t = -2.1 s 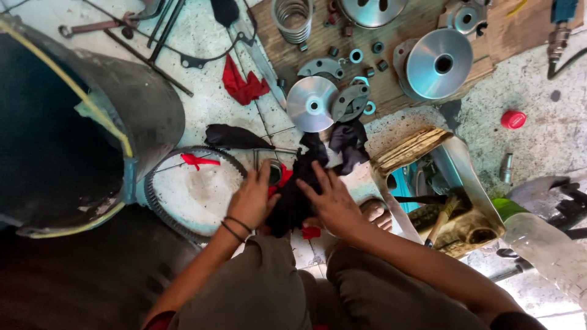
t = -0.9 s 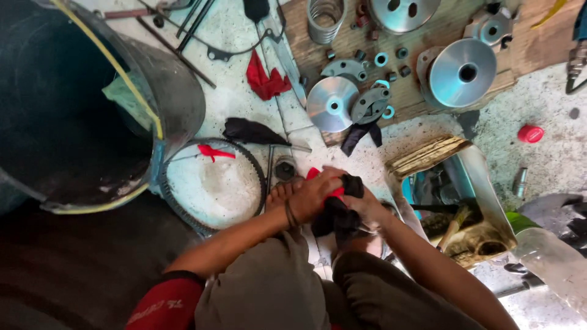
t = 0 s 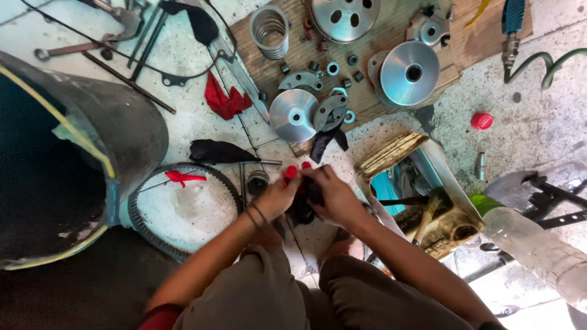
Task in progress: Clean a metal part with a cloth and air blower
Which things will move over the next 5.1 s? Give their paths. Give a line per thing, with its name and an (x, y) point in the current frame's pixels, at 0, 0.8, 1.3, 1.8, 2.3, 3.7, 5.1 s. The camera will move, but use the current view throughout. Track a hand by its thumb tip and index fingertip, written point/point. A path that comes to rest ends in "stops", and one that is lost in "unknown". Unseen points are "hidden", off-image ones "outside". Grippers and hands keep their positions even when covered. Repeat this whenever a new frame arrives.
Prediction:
black and red cloth bundle: (304, 194) (311, 197) (313, 196) (326, 184) (317, 191) (309, 175) (309, 175)
blue air blow gun: (512, 15) (512, 15) (512, 15) (512, 15) (512, 15) hidden outside
left hand: (304, 175)/(298, 180) (302, 157)/(305, 142) (304, 159)/(305, 137) (324, 197)/(323, 170) (308, 213)/(300, 213) (269, 206)/(265, 207) (250, 262)/(261, 261)
right hand: (308, 206)/(303, 172) (312, 203)/(313, 171) (315, 200)/(316, 170) (320, 177)/(329, 149) (317, 188)/(318, 168) (422, 48)/(446, 16) outside

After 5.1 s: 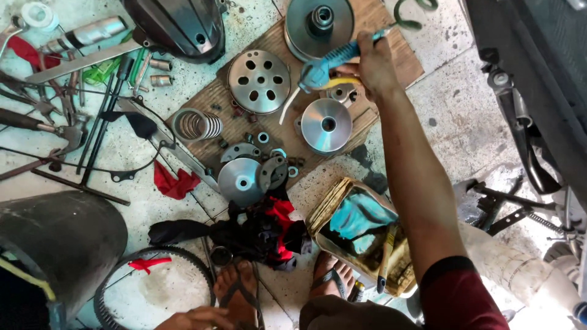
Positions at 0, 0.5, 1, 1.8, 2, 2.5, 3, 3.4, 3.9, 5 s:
blue air blow gun: (328, 68) (338, 120) (321, 206) (317, 193) (330, 197) (349, 232) (308, 266) (223, 241) (240, 227) (219, 258)
metal ramp plate with black clips: (341, 93) (341, 93) (341, 93) (341, 93) (341, 93) (298, 135) (236, 194) (186, 247) (190, 235) (176, 246)
left hand: outside (257, 233)/(250, 195) (289, 244)/(296, 225) (289, 230)/(299, 217) (297, 155)/(291, 161) (342, 72)/(335, 59) (230, 197)/(228, 181) (156, 242)/(159, 246) (161, 226)/(164, 231) (140, 244)/(145, 246)
right hand: (363, 33)/(358, 41) (385, 79)/(373, 87) (362, 171)/(348, 162) (326, 213)/(337, 205) (346, 216)/(340, 206) (370, 236)/(357, 232) (333, 269)/(323, 256) (263, 241)/(256, 221) (271, 233)/(267, 214) (251, 257)/(243, 238)

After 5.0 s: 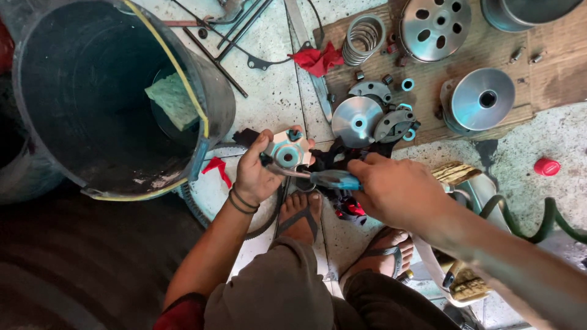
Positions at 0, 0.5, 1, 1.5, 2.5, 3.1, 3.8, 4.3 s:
blue air blow gun: (338, 181) (363, 182) (360, 181) (358, 176) (376, 180) (357, 167) (487, 150) (581, 134)
metal ramp plate with black clips: (288, 155) (277, 150) (276, 150) (284, 154) (269, 144) (275, 157) (272, 160) (297, 162)
left hand: (269, 136)/(273, 140) (254, 133)/(259, 136) (256, 127)/(263, 127) (264, 133)/(271, 135) (251, 129)/(259, 130) (257, 132)/(284, 123) (256, 138)/(282, 130) (290, 138)/(318, 136)
right hand: (358, 196)/(353, 176) (380, 198)/(382, 185) (383, 200)/(381, 182) (381, 196)/(376, 176) (391, 199)/(393, 195) (371, 183)/(384, 178) (505, 171)/(509, 146) (575, 165)/outside

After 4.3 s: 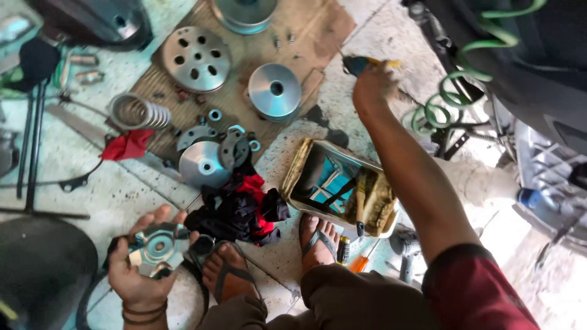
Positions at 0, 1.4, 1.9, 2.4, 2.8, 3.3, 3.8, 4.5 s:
blue air blow gun: (360, 65) (323, 47) hidden hidden hidden hidden hidden hidden
metal ramp plate with black clips: (159, 248) (359, 181) (360, 183) (358, 181) (361, 186) (355, 176) (353, 192) (363, 195)
plastic bottle of green liquid: (472, 185) (434, 256) (440, 261) (438, 250) (438, 252) (435, 255) (436, 255) (434, 260)
left hand: (123, 240)/(150, 218) (357, 178)/(353, 176) (353, 177)/(352, 171) (345, 179)/(357, 168) (363, 177)/(351, 180) (356, 158)/(370, 164) (365, 166)/(376, 180) (372, 189)/(363, 179)
right hand: (369, 89)/(374, 65) (424, 266)/(434, 218) (422, 266)/(429, 216) (421, 258)/(431, 211) (421, 260)/(427, 216) (417, 266)/(422, 217) (419, 270)/(424, 220) (419, 278)/(422, 231)

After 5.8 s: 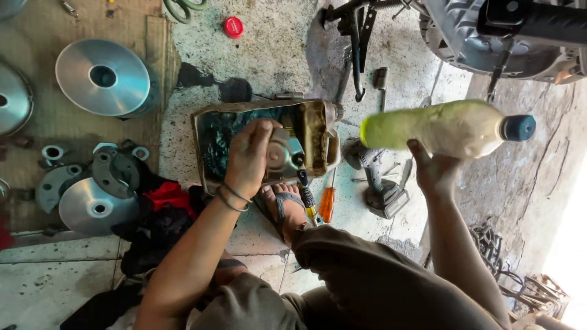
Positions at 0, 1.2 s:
metal ramp plate with black clips: (283, 154) (168, 307)
plastic bottle of green liquid: (445, 129) (317, 154)
left hand: (269, 123)/(282, 125) (163, 294)/(159, 285)
right hand: (408, 132)/(443, 123) outside

